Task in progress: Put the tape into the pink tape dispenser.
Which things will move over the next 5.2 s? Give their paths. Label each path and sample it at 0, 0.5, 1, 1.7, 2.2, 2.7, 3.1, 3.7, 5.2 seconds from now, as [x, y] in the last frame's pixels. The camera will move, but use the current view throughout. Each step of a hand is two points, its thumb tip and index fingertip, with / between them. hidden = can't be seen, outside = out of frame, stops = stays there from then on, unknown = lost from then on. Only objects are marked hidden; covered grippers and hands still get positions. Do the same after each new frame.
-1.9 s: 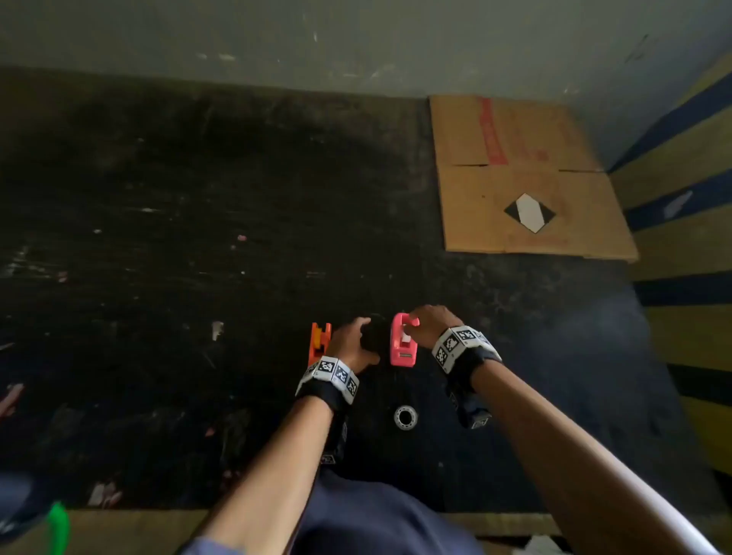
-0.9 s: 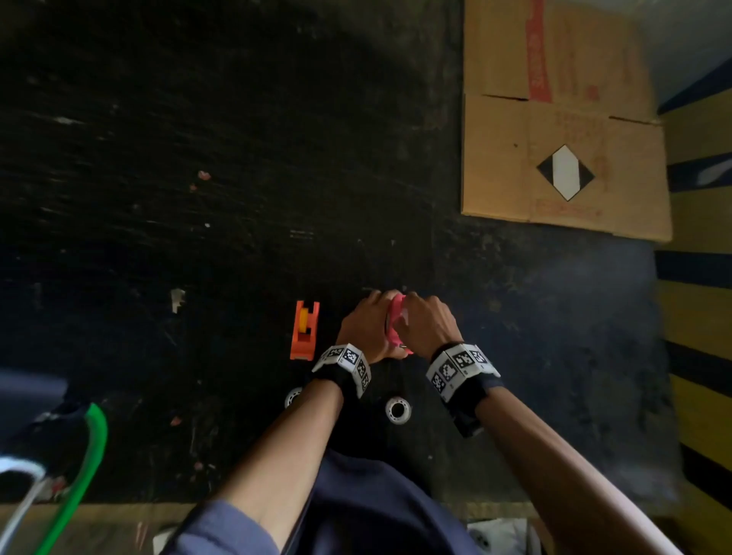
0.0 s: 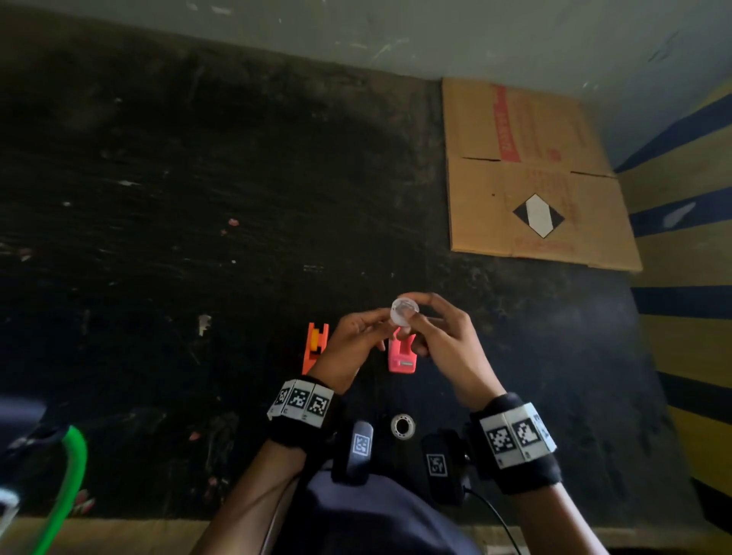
clear tape roll: [403, 427] [403, 427] [403, 427] [403, 427] [403, 427] [405, 411] [412, 389] [416, 374] [417, 355]
white empty tape core: [404, 311] [400, 321] [400, 327] [415, 336] [435, 414] stops
clear plastic spool hub: [403, 311] [399, 322] [397, 332] [378, 338] [367, 349] [374, 360] [394, 369] [402, 370] [410, 355]
left hand: [397, 322]/[409, 314] [391, 329]/[404, 327] [391, 337]/[404, 340] [367, 328]/[384, 347] [359, 338]/[372, 356] [367, 347]/[378, 365] [386, 354]/[391, 367] [402, 362]/[405, 376] [410, 357]/[404, 348]
right hand: [407, 305]/[399, 302] [400, 328]/[408, 308] [402, 332]/[409, 333] [417, 346]/[419, 351] [424, 435]/[436, 414] [407, 432]/[410, 404] [410, 410]/[418, 379] [410, 393]/[418, 361] [414, 364]/[412, 346]

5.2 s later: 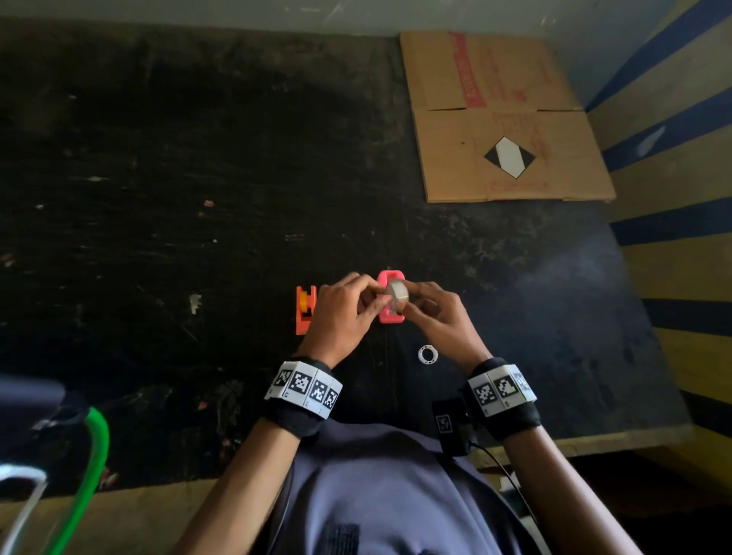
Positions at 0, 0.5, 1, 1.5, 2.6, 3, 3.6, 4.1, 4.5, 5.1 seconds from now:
left hand: [390, 295]/[385, 290] [381, 301]/[382, 292] [387, 302]/[387, 293] [395, 311]/[385, 307] [396, 320]/[381, 271] stops
right hand: [396, 302]/[392, 287] [403, 299]/[396, 289] [402, 305]/[398, 289] [411, 284]/[402, 293] [392, 281]/[398, 277] [390, 290]/[395, 285] [385, 288]/[393, 279] [388, 296]/[395, 284] [387, 294]/[391, 281] [401, 298]/[400, 295]

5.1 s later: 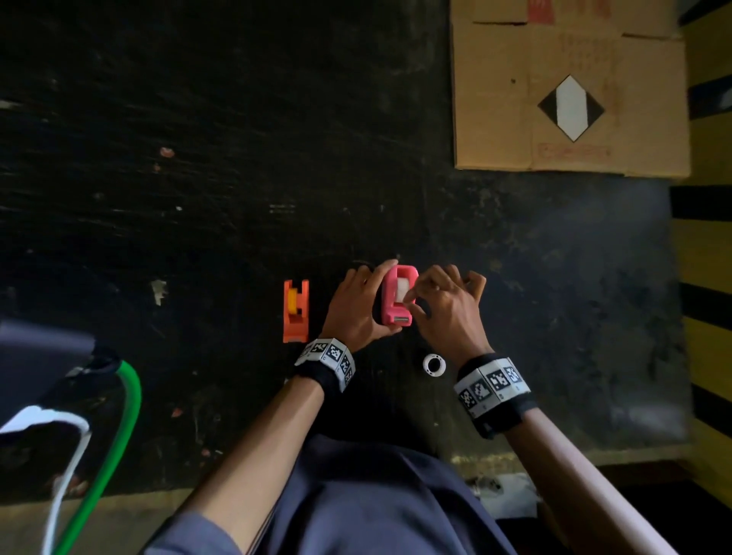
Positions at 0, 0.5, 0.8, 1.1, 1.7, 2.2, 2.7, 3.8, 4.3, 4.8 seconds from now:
right hand: [412, 306]/[411, 303] [411, 321]/[410, 321] [395, 308]/[408, 310] [397, 292]/[411, 292] [400, 290]/[407, 286] [399, 297]/[398, 285] [400, 317]/[401, 285] [406, 324]/[402, 316] [406, 333]/[404, 322] [403, 334]/[402, 332]

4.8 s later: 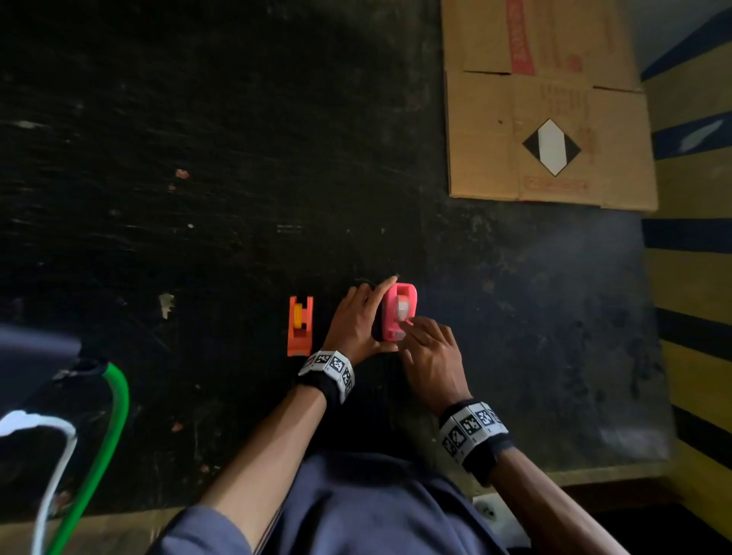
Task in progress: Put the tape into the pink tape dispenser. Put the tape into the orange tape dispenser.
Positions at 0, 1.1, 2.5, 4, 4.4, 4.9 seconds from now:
orange tape dispenser body: [301, 326] [301, 326] [366, 379] [405, 430] [377, 439] [373, 434]
orange dispenser side piece: [291, 325] [291, 325] [238, 382] [236, 432] stops
clear tape roll: hidden [300, 398] [300, 398] [305, 394] [333, 385] [354, 397]
yellow empty tape core: [297, 315] [297, 315] [361, 353] [344, 419] stops
left hand: [398, 346]/[389, 276] [279, 334]/[277, 293] [253, 397]/[226, 340] [312, 412]/[304, 387] [348, 401]/[334, 371] [361, 421]/[361, 385]
right hand: [403, 348]/[401, 348] [329, 334]/[325, 300] [364, 395]/[371, 340] [404, 445]/[412, 385] [377, 454]/[382, 388] [372, 440]/[386, 377]

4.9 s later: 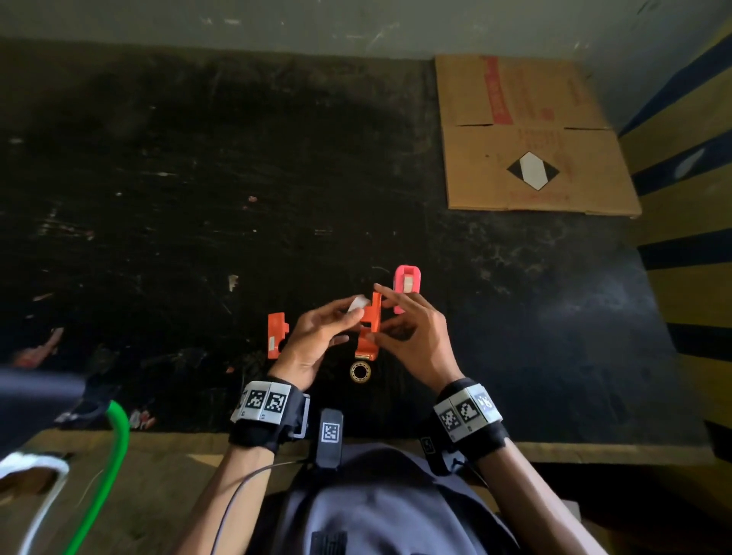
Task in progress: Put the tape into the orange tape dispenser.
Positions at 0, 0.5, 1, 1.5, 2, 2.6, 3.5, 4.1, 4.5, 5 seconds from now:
orange tape dispenser body: [371, 327] [362, 313] [363, 287] [355, 294] [358, 281] [355, 283] [344, 278] [310, 274] [311, 287] [309, 284]
orange dispenser side piece: [277, 334] [277, 334] [277, 334] [282, 306] [327, 249] [338, 258] [328, 252] [294, 250] [294, 264] [287, 264]
clear tape roll: [358, 304] [354, 295] [360, 275] [351, 284] [356, 269] [355, 271] [344, 269] [311, 266] [312, 279] [311, 279]
left hand: [360, 311]/[363, 297] [363, 303]/[357, 295] [304, 328]/[294, 291] [299, 328]/[290, 301] [343, 279]/[337, 246] [342, 289]/[340, 249] [334, 287]/[333, 248] [303, 281]/[301, 253] [305, 296]/[303, 271] [307, 299]/[305, 278]
right hand: [370, 335]/[379, 285] [360, 323]/[365, 271] [361, 295]/[369, 252] [354, 301]/[358, 262] [358, 291]/[364, 246] [360, 291]/[365, 248] [347, 287]/[353, 245] [313, 279]/[320, 249] [311, 292]/[321, 259] [306, 285]/[308, 272]

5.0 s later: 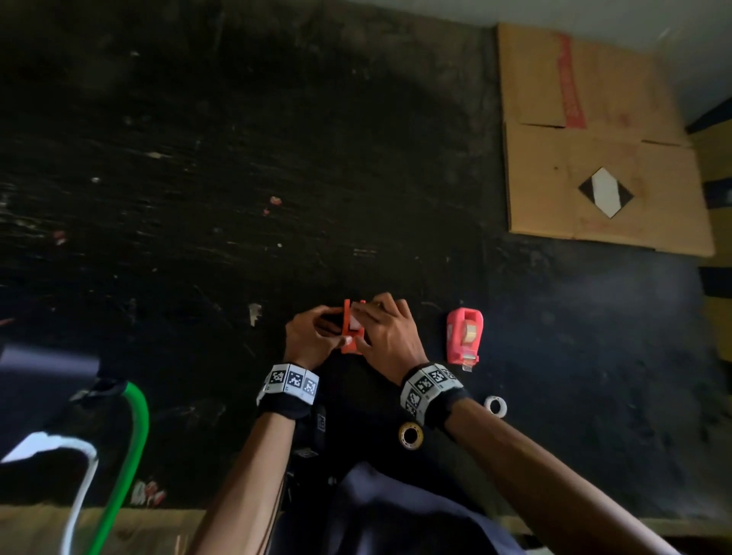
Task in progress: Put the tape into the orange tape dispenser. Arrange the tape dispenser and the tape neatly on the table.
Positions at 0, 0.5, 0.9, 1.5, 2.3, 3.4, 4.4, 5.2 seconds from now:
pink tape dispenser: [463, 338] [463, 338] [463, 338] [463, 338] [463, 338] [462, 323] [453, 245] [453, 245]
orange tape dispenser body: [352, 327] [352, 328] [353, 329] [353, 328] [353, 327] [354, 314] [355, 239] [355, 239]
orange dispenser side piece: [345, 325] [345, 326] [346, 327] [345, 325] [346, 324] [345, 307] [346, 236] [346, 236]
clear tape roll: [469, 333] [469, 333] [469, 333] [469, 333] [469, 333] [469, 325] [458, 240] [458, 240]
clear tape roll: [356, 320] [354, 321] [353, 325] [354, 319] [355, 319] [352, 310] [354, 229] [354, 229]
white empty tape core: [495, 406] [495, 406] [495, 406] [495, 406] [495, 406] [495, 406] [495, 406] [459, 407]
yellow empty tape core: [411, 435] [411, 435] [411, 435] [411, 435] [411, 435] [411, 435] [411, 435] [396, 417]
left hand: [349, 345]/[346, 316] [354, 339]/[347, 319] [359, 326]/[349, 319] [362, 341]/[348, 328] [358, 343]/[346, 330] [367, 335]/[344, 296] [411, 328]/[399, 302] [398, 436]/[400, 413]
right hand: [355, 335]/[355, 316] [349, 315]/[355, 311] [357, 312]/[358, 319] [358, 350]/[357, 349] [356, 369]/[357, 373] [447, 339]/[472, 303] [476, 335]/[503, 308] [454, 416]/[456, 402]

